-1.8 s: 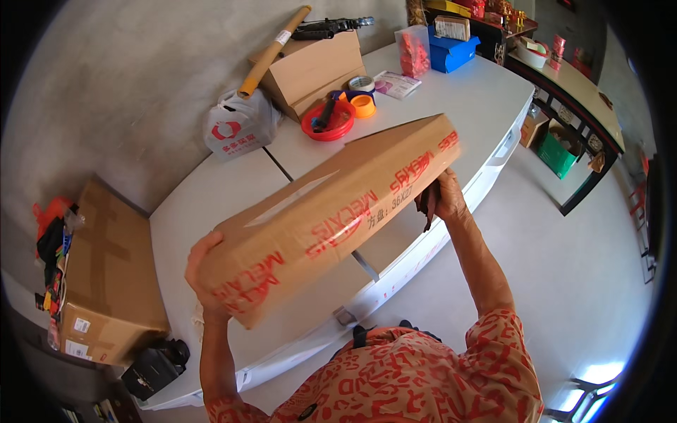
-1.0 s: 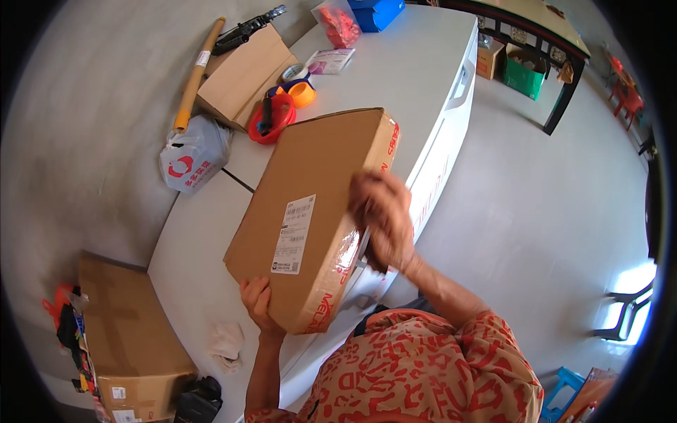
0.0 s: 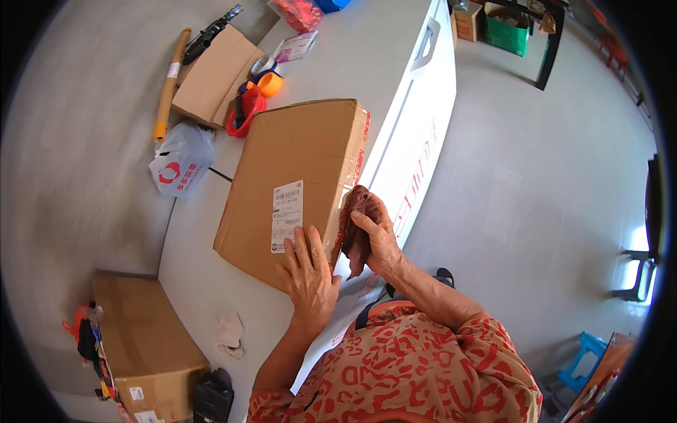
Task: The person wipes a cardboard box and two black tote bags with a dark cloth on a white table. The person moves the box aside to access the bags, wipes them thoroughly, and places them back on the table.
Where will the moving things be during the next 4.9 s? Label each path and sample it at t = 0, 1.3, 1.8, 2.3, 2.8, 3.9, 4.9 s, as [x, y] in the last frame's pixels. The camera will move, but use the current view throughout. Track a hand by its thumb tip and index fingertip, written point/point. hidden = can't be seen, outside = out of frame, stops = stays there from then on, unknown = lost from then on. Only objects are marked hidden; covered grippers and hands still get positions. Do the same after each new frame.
flat cardboard box with red-lettered tape: [294, 190] [284, 182] [289, 187] [295, 182] [308, 193] [308, 184] [304, 174]
dark brown cloth: [357, 227] [351, 115] [343, 132] [313, 214] [363, 141] [375, 164] [349, 135]
left hand: [337, 276]/[309, 229] [295, 286]/[255, 242] [301, 289]/[265, 246] [310, 282]/[274, 238] [325, 276]/[295, 235] [340, 264]/[320, 249] [339, 264]/[302, 249]
right hand: [354, 212]/[360, 192] [350, 114]/[356, 85] [337, 132]/[333, 105] [320, 239]/[308, 201] [361, 150]/[366, 113] [355, 164]/[360, 129] [343, 133]/[331, 119]

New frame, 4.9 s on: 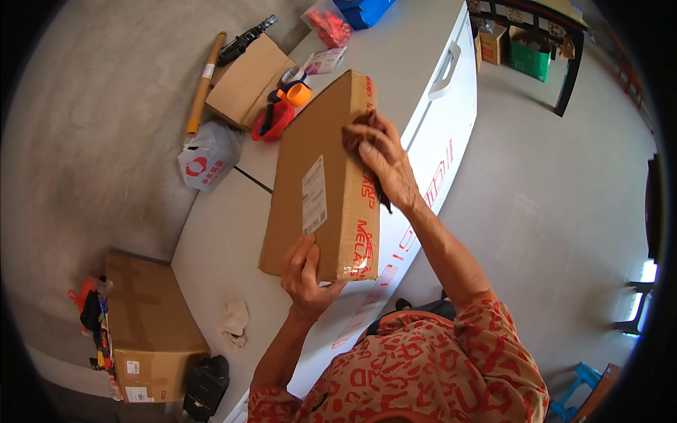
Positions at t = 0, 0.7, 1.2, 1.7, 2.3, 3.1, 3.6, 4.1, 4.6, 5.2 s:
flat cardboard box with red-lettered tape: [323, 180] [328, 178] [334, 176] [329, 173] [331, 176] [333, 167] [329, 170] [326, 176] [325, 181] [330, 200]
dark brown cloth: [365, 148] [368, 156] [378, 222] [382, 191] [354, 229] [377, 214] [330, 257] [388, 217] [347, 260] [356, 170]
left hand: [346, 265]/[314, 245] [348, 264]/[335, 241] [365, 245]/[360, 227] [353, 250]/[336, 209] [345, 258]/[333, 214] [343, 253]/[332, 213] [326, 246]/[333, 208] unknown
right hand: [360, 146]/[351, 133] [359, 173]/[356, 154] [376, 237]/[372, 220] [379, 198]/[375, 183] [352, 242]/[345, 228] [364, 211]/[400, 196] [315, 268]/[336, 239] [386, 206]/[395, 193] [342, 275]/[344, 248] [351, 174]/[345, 160]

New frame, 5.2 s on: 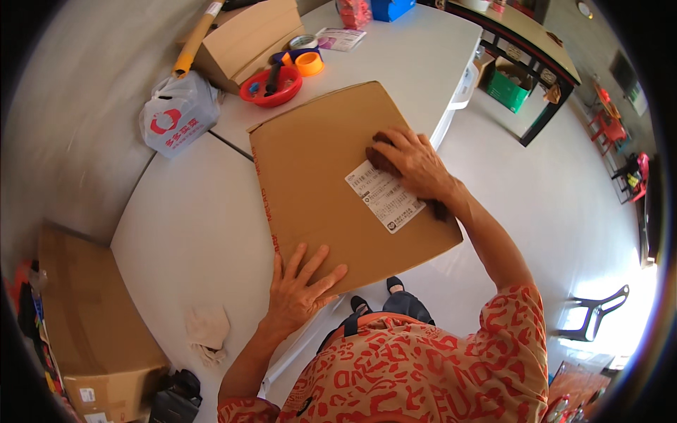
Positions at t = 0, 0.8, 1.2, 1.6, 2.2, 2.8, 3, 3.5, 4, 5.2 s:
flat cardboard box with red-lettered tape: [349, 188] [345, 187] [343, 186] [344, 188] [343, 188] [337, 188] [334, 187] [337, 194] [345, 196] [331, 192]
dark brown cloth: [389, 161] [371, 110] [306, 119] [327, 105] [314, 171] [267, 150] [273, 188] [336, 267] [413, 209] [467, 238]
left hand: [333, 299]/[341, 269] [349, 289]/[351, 259] [354, 287]/[356, 259] [350, 287]/[351, 262] [351, 288]/[353, 261] [351, 282]/[353, 258] [358, 284]/[346, 259] [355, 284]/[320, 247] [314, 271]/[270, 239] [309, 285]/[290, 264]
right hand: [383, 164]/[378, 147] [367, 122]/[355, 98] [296, 130]/[285, 109] [327, 112]/[313, 94] [321, 189]/[297, 176] [270, 164]/[257, 156] [279, 201]/[265, 196] [343, 288]/[321, 281] [419, 224]/[407, 211] [457, 228]/[457, 206]

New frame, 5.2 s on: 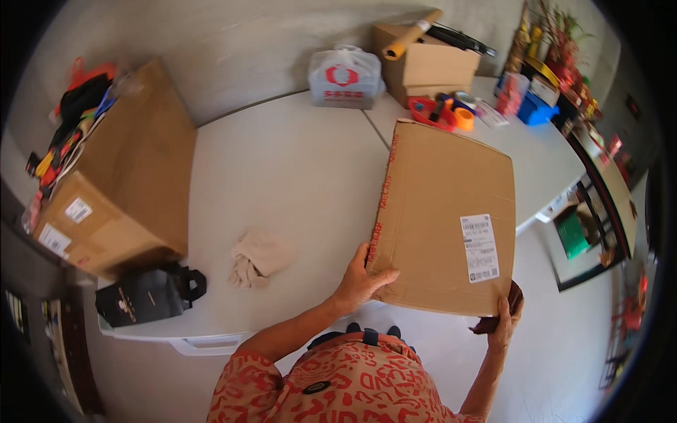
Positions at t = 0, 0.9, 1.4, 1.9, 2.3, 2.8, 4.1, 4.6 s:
flat cardboard box with red-lettered tape: [446, 217] [324, 168] [272, 160] [261, 143] [266, 134] [259, 131] stops
dark brown cloth: [506, 310] [423, 242] [339, 235] [351, 235] [356, 237] [371, 230] [358, 224] [348, 237]
crumpled off-white cloth: [259, 258] [259, 258] [259, 258] [259, 258] [259, 258] [259, 258] [284, 263] [310, 263]
left hand: [395, 270]/[384, 247] [342, 274]/[321, 254] [275, 221]/[263, 212] [222, 179]/[235, 176] [209, 160]/[223, 163] [198, 151]/[208, 154] [311, 272]/[301, 250] [301, 271]/[278, 249]
right hand: [505, 298]/[510, 284] [409, 228]/[410, 204] [328, 214]/[326, 206] [342, 225]/[344, 217] [350, 229]/[353, 225] [364, 229]/[375, 208] [361, 234]/[350, 210] [356, 241]/[339, 222]

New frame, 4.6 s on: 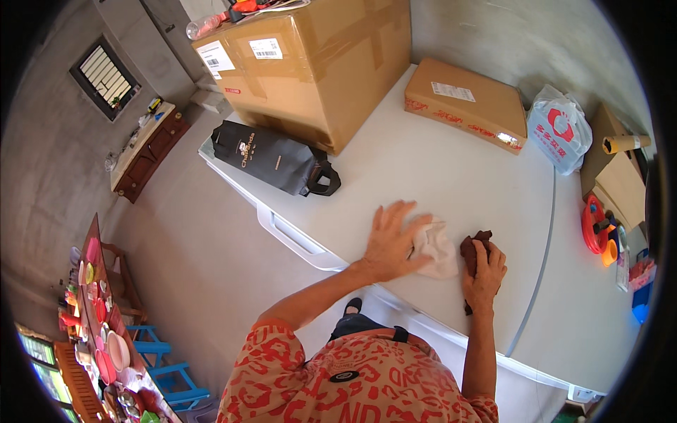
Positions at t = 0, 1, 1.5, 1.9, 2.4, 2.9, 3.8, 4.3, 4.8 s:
dark brown cloth: [473, 257] [353, 190] [356, 172] [366, 205] [436, 276] [524, 343] [526, 270] [491, 264] [533, 281]
crumpled off-white cloth: [434, 250] [380, 180] stops
black ChaPanda tote bag: [267, 158] [262, 154] [269, 140] [231, 127] [356, 184] [468, 279] [465, 268] stops
left hand: [422, 249]/[425, 217] [253, 157]/[253, 154] [245, 153]/[250, 144] [225, 141]/[225, 136] [342, 200]/[350, 187] [450, 289]/[469, 278] [440, 286]/[464, 271] [446, 293]/[470, 273] [444, 296]/[470, 275]
right hand: [473, 266]/[478, 240] [351, 189]/[346, 168] [354, 154]/[362, 141] [362, 186]/[369, 178] [447, 243]/[465, 221] [534, 316]/[535, 306] [524, 269]/[535, 261] [474, 262]/[491, 254] [530, 271]/[544, 271]

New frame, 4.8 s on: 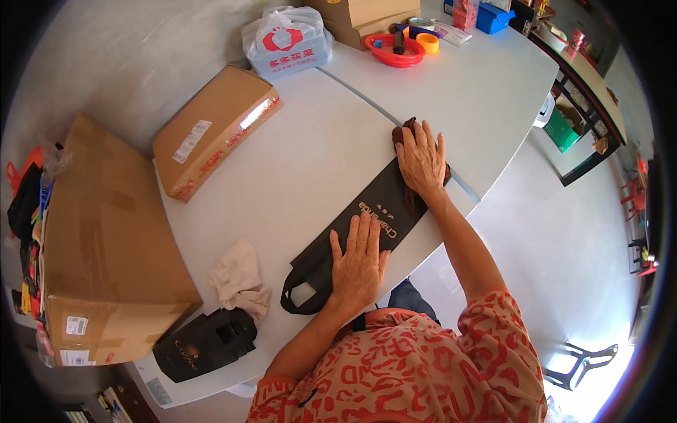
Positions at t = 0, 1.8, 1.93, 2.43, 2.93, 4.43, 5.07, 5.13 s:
dark brown cloth: [411, 146] [384, 169] [404, 151] [456, 212] [436, 245] [388, 157] [381, 212] [383, 199]
black ChaPanda tote bag: [362, 225] [365, 223] [366, 221] [373, 199] [412, 184] [394, 191] stops
left hand: [385, 254]/[374, 221] [389, 254]/[362, 214] [389, 256]/[372, 218] [373, 235]/[390, 210] [384, 190]/[411, 187] [392, 290]/[384, 247] [399, 290]/[399, 244] [400, 290]/[400, 247]
right hand: [400, 146]/[408, 129] [380, 179]/[380, 159] [397, 159]/[397, 144] [447, 205]/[459, 189] [426, 259]/[443, 234] [376, 174]/[373, 155] [378, 236]/[369, 213] [378, 223]/[370, 200]

